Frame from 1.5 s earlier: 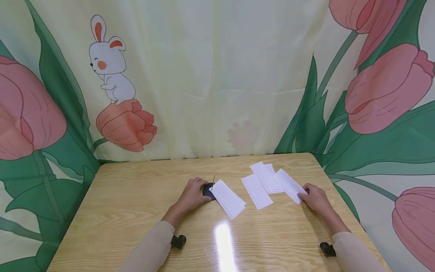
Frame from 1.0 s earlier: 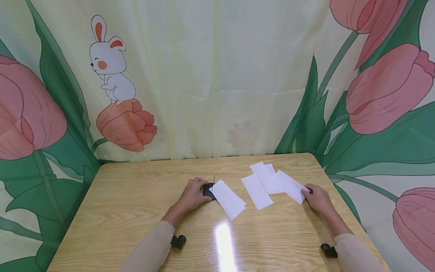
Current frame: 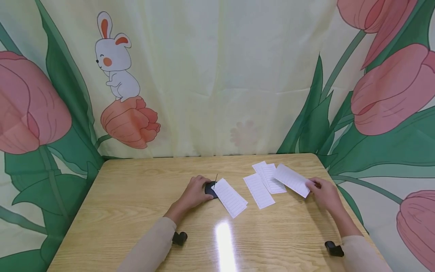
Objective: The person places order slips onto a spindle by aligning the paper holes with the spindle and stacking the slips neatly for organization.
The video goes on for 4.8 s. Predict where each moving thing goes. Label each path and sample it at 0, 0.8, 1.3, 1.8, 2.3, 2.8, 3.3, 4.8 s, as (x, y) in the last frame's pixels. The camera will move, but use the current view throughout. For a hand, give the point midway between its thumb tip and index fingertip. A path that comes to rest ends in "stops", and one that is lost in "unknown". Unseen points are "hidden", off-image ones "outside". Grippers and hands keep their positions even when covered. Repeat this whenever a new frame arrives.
white lined order slip: (292, 181) (285, 171) (275, 167) (266, 162) (256, 162) (248, 162) (242, 167) (237, 176)
left hand: (215, 190) (215, 184) (214, 174) (221, 163) (230, 156) (231, 157) (225, 161) (220, 171)
right hand: (310, 183) (304, 173) (295, 169) (287, 165) (275, 166) (266, 168) (259, 173) (253, 180)

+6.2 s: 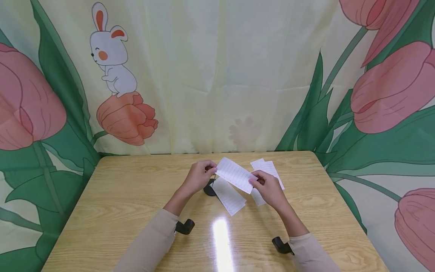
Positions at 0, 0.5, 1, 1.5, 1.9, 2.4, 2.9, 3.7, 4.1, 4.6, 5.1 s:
white lined order slip: (235, 175) (234, 178) (232, 184) (230, 190) (229, 192) stops
left hand: (219, 170) (219, 171) (218, 176) (217, 178) (216, 181) (216, 183) (216, 183) (216, 183) (214, 182) (213, 183) (213, 185)
right hand: (251, 179) (250, 183) (248, 190) (244, 195) (242, 198) (242, 200) (242, 200) (243, 199) (246, 197) (262, 190) (275, 184)

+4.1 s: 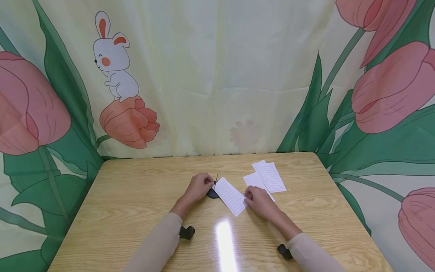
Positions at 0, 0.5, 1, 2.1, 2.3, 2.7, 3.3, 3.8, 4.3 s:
white lined order slip: (273, 178) (273, 178) (273, 178) (272, 177) (272, 177) (274, 175) (277, 176) (281, 176) (282, 178)
white lined order slip: (260, 166) (260, 166) (260, 166) (260, 166) (260, 166) (265, 173) (265, 174) (266, 175) (272, 181)
right hand: (248, 199) (263, 192) (276, 186) (285, 184) (284, 184) (286, 188) (289, 187) (295, 185) (298, 187)

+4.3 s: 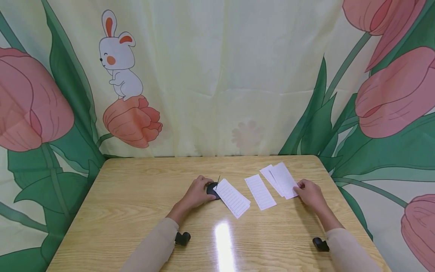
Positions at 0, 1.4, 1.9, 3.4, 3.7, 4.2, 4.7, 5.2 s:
white lined order slip: (285, 181) (288, 177) (286, 171) (259, 168) (255, 169) (247, 173) (242, 176) (240, 178)
left hand: (217, 191) (217, 183) (213, 173) (235, 157) (237, 158) (231, 163) (225, 169) (224, 172)
right hand: (300, 190) (305, 182) (303, 176) (275, 172) (271, 173) (262, 176) (257, 178) (256, 179)

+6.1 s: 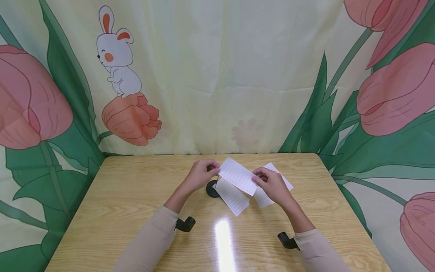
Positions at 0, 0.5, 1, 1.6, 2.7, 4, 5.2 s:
white lined order slip: (239, 177) (238, 177) (238, 178) (238, 179) (237, 181) (233, 194) (233, 196)
left hand: (222, 171) (222, 171) (222, 172) (222, 172) (222, 174) (218, 183) (217, 182)
right hand: (254, 178) (254, 179) (253, 180) (252, 181) (252, 183) (246, 197) (250, 196)

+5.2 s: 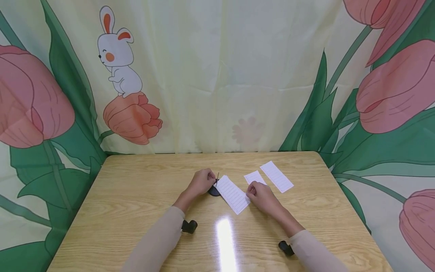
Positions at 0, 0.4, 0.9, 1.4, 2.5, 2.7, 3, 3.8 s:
white lined order slip: (277, 177) (277, 177) (277, 177) (276, 176) (278, 176) (278, 176) (279, 176) (289, 175)
right hand: (251, 194) (264, 187) (282, 180) (292, 182) (292, 181) (292, 181) (294, 181) (303, 180)

